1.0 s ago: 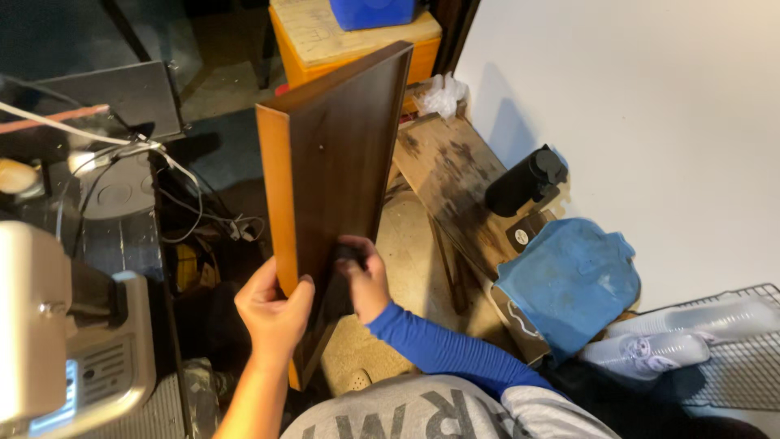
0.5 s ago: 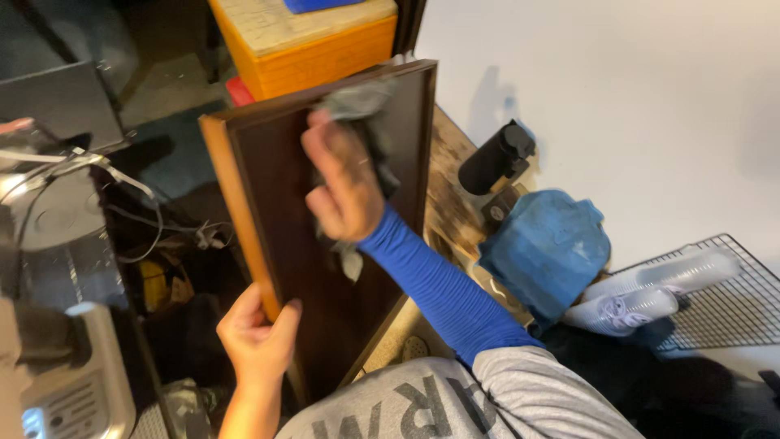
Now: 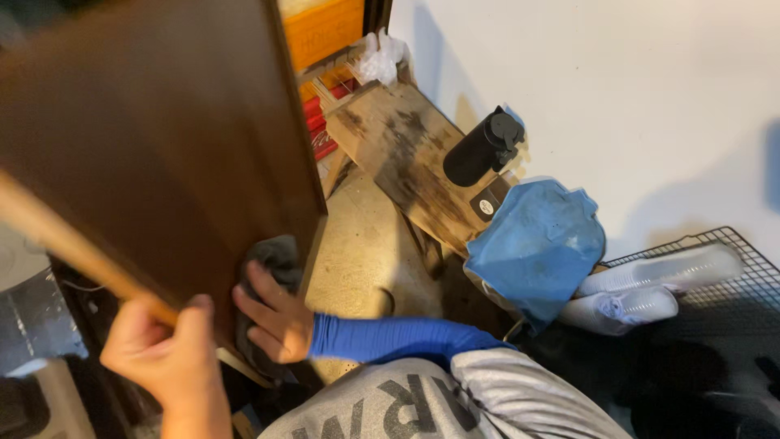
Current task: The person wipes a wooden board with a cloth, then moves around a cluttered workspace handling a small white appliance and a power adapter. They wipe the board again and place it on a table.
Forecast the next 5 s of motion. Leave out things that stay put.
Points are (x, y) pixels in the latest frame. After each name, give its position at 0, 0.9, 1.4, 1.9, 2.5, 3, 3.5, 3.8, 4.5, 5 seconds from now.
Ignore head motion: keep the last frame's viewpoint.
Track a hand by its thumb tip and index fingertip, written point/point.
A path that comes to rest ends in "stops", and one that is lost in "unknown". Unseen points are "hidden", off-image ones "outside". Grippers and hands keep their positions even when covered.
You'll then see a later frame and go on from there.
dark wooden board (rimmed tray): (171, 171) (433, 13) outside outside (499, 6) (499, 6) hidden hidden hidden hidden
gray cloth: (271, 287) (513, 133) (535, 81) (506, 100) (509, 132) (512, 169) outside outside outside hidden
left hand: (203, 300)/(194, 302) outside outside outside outside (481, 166)/(517, 171) outside outside outside unknown
right hand: (270, 300)/(268, 256) (527, 75)/(535, 68) (576, 47)/(581, 55) (553, 67)/(562, 78) (554, 83)/(557, 94) (558, 184)/(551, 185) outside outside outside unknown

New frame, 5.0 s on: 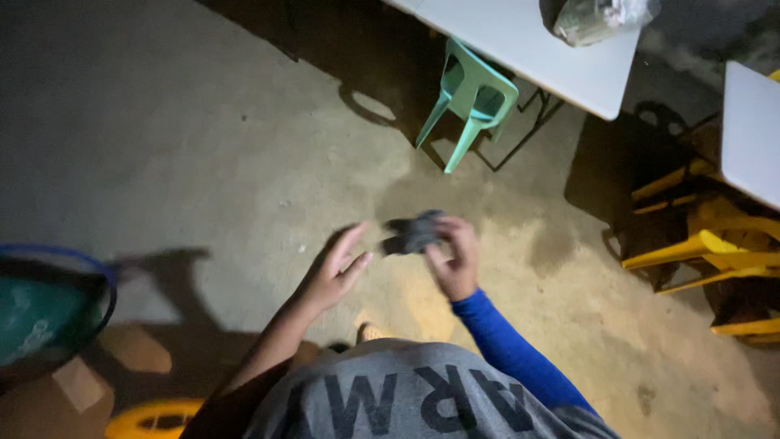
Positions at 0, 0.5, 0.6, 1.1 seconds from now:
gray cloth: (413, 234) (258, 47) (241, 9) outside
left hand: (364, 256)/(360, 228) (264, 38)/(250, 19) (250, 2)/outside outside
right hand: (428, 247)/(435, 230) (302, 45)/(295, 25) (312, 20)/(308, 4) outside/(389, 2)

